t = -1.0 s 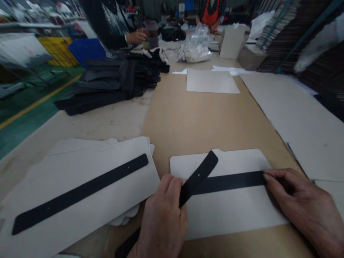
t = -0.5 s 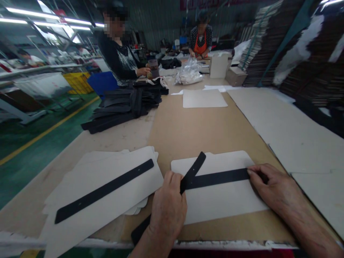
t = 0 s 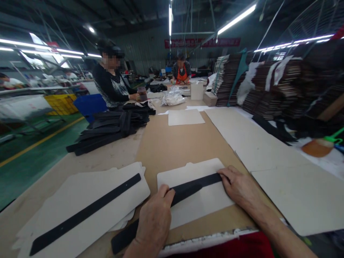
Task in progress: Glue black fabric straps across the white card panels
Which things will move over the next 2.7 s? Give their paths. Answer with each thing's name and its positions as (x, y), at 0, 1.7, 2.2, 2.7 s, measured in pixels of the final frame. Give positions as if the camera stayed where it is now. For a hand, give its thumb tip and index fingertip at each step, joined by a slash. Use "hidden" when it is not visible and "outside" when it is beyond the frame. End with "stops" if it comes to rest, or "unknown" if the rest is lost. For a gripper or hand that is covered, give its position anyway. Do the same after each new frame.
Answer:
white card panel: (193, 192) (202, 214) (203, 207) (109, 169)
black fabric strap: (198, 183) (201, 210) (202, 203) (92, 168)
black fabric strap: (160, 209) (167, 231) (168, 223) outside
left hand: (161, 202)/(174, 195) (164, 238)/(170, 229) (163, 229)/(169, 218) outside/(25, 201)

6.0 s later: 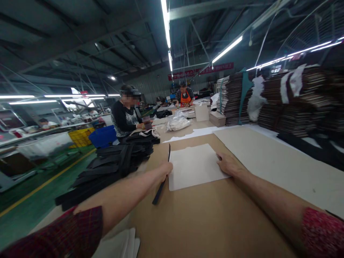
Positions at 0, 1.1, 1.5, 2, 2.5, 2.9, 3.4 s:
white card panel: (196, 167) outside outside stops
right hand: (218, 162)/(215, 156) outside unknown

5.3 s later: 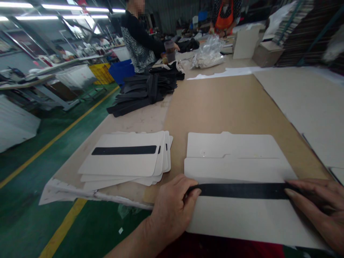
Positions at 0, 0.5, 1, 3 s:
black fabric strap: (241, 191) (241, 189) (239, 188) (229, 62)
white card panel: (242, 199) (242, 199) (242, 199) (233, 57)
left hand: (195, 190)/(199, 190) (195, 188)/(197, 189) (193, 186)/(195, 175) (194, 74)/(203, 73)

